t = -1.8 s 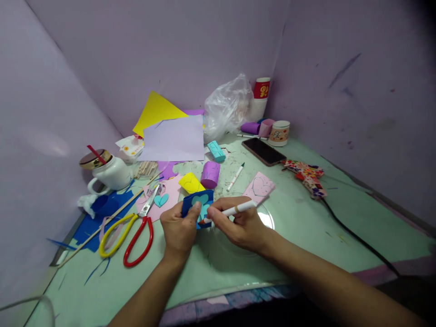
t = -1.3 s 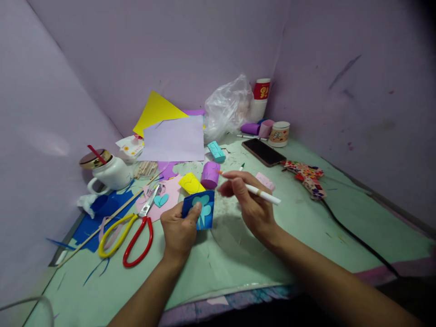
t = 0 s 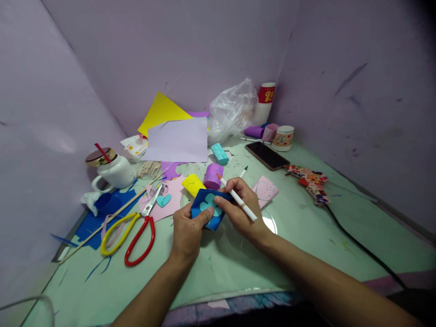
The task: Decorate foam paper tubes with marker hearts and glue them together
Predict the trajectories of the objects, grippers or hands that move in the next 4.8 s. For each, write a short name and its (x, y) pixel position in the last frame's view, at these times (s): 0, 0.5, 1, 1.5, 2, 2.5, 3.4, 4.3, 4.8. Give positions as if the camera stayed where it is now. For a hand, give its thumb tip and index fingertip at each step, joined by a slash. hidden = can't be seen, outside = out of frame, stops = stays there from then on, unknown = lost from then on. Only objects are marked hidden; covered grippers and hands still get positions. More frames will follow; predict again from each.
dark blue foam tube: (209, 208) (208, 207) (205, 206) (204, 207) (204, 207) (204, 207) (204, 208) (207, 208) (210, 218)
teal foam bow cutout: (211, 205) (210, 205) (206, 204) (205, 204) (205, 203) (205, 203) (207, 203) (209, 203) (211, 215)
white marker with orange tip: (238, 199) (244, 190) (245, 208) (235, 212) (234, 213) (235, 211) (233, 210) (232, 194) (230, 197)
left hand: (214, 208)/(209, 211) (214, 207)/(210, 204) (210, 207)/(206, 202) (210, 208)/(206, 204) (209, 207)/(206, 205) (209, 208)/(205, 206) (210, 209)/(208, 207) (211, 207)/(208, 207) (209, 208)/(205, 214)
right hand: (216, 199)/(226, 193) (222, 190)/(228, 183) (226, 206)/(221, 204) (220, 209)/(212, 208) (218, 210)/(210, 209) (220, 209)/(212, 209) (217, 209)/(210, 208) (213, 206)/(218, 190) (217, 210)/(217, 195)

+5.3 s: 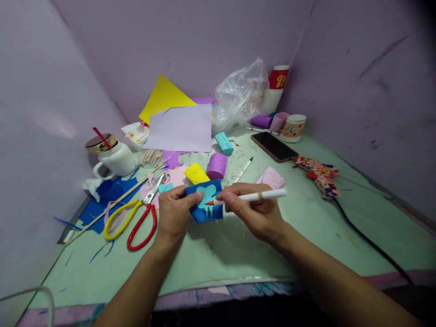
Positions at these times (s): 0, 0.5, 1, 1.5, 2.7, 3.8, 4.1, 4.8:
dark blue foam tube: (205, 201) (206, 201) (207, 203) (206, 204) (208, 204) (204, 201) (204, 197) (181, 178)
teal foam bow cutout: (207, 197) (207, 197) (208, 199) (207, 199) (214, 201) (229, 215) (234, 219) (234, 219)
white marker with orange tip: (247, 198) (236, 208) (235, 206) (240, 202) (241, 181) (240, 183) (246, 183) (219, 203)
left hand: (204, 193)/(196, 201) (204, 193)/(199, 202) (205, 196)/(199, 204) (203, 196)/(198, 204) (206, 195)/(201, 199) (195, 181)/(188, 199) (188, 176)/(192, 186) (162, 177)/(176, 173)
right hand: (224, 196)/(218, 202) (213, 208)/(207, 210) (214, 206)/(211, 212) (218, 202)/(216, 210) (223, 183)/(221, 167) (222, 184)/(220, 172) (226, 181)/(226, 170) (227, 202)/(211, 191)

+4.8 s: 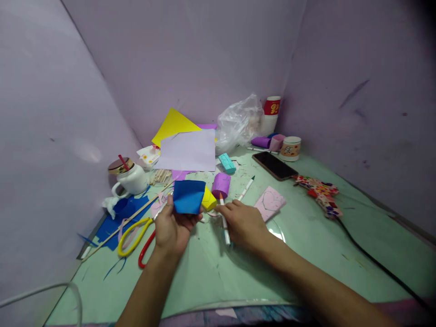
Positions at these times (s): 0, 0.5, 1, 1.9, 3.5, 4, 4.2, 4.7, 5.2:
dark blue foam tube: (189, 197) (205, 207) (205, 209) (205, 214) (206, 215) (209, 224) (210, 227) (213, 236) (216, 240)
white marker with orange tip: (224, 221) (222, 208) stops
floral hot glue gun: (320, 193) (320, 193) (320, 193) (320, 193) (320, 193) (320, 193) (314, 189) (341, 181) (261, 212)
left hand: (172, 196)/(185, 193) (188, 199)/(196, 197) (192, 199)/(198, 196) (187, 199)/(197, 203) (198, 203)/(198, 197) unknown
right hand: (232, 220)/(216, 210) (226, 196)/(218, 191) (223, 197)/(215, 193) (215, 221)/(209, 208) (218, 225)/(206, 215) (391, 175)/(380, 177) (329, 191)/(340, 202) (338, 194)/(331, 192) (267, 229)/(266, 225)

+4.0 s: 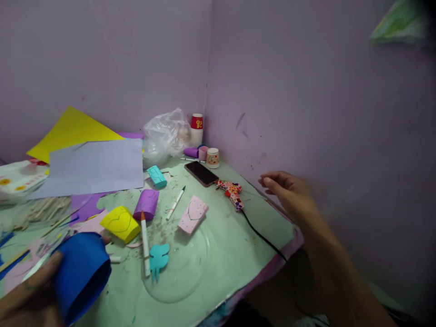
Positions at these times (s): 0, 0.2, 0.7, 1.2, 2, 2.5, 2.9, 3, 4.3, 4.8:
dark blue foam tube: (112, 273) (114, 277) (121, 286) (123, 292) (124, 294) (124, 294) (124, 294) (124, 295) (126, 293) (116, 289)
floral hot glue gun: (232, 192) (228, 192) (240, 184) (182, 230) (174, 242) (175, 244) (170, 247) (169, 248) (153, 262) (189, 229)
right hand: (258, 178)/(255, 179) (235, 193)/(242, 200) (239, 195)/(235, 194) (184, 249)/(186, 244) (178, 258)/(174, 255) (181, 257)/(178, 256) (177, 262)/(163, 244) (177, 262)/(163, 243) (174, 265)/(152, 253) (193, 245)/(189, 235)

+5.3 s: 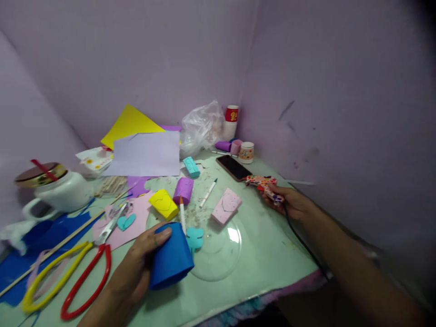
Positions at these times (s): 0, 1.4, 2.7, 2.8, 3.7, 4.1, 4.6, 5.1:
dark blue foam tube: (170, 257) (193, 243) (185, 261) (185, 261) (243, 245) (267, 235) stops
left hand: (176, 230)/(175, 221) (174, 230)/(181, 218) (174, 220)/(189, 234) (173, 220)/(189, 234) (152, 218)/(163, 221) (165, 222)/(173, 225) (165, 222)/(173, 225) (158, 219)/(165, 222)
right hand: (267, 186)/(268, 188) (197, 260)/(192, 246) unknown

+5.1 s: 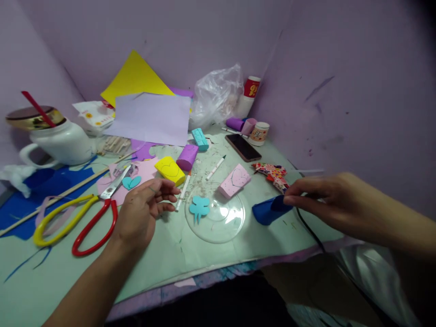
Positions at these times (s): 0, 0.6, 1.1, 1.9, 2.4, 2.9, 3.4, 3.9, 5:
dark blue foam tube: (272, 210) (274, 208) (284, 214) (179, 187) (145, 172) (140, 172) (28, 158) outside hidden
teal foam bow cutout: (199, 207) (199, 207) (199, 207) (199, 207) (199, 207) (199, 207) (196, 207) (189, 194) (198, 139)
left hand: (166, 181)/(172, 185) (174, 186)/(174, 185) (179, 186)/(177, 185) (184, 198)/(182, 178) (146, 176)/(145, 168) (136, 179)/(140, 166) (4, 167)/(39, 146) outside/(15, 150) unknown
right hand: (282, 200)/(283, 208) (278, 218)/(291, 175) (268, 223)/(288, 184) (170, 193)/(177, 158) (227, 151)/(229, 136) (263, 165)/(261, 162) (203, 215)/(197, 203) (185, 190)/(189, 194) (194, 144)/(196, 143)

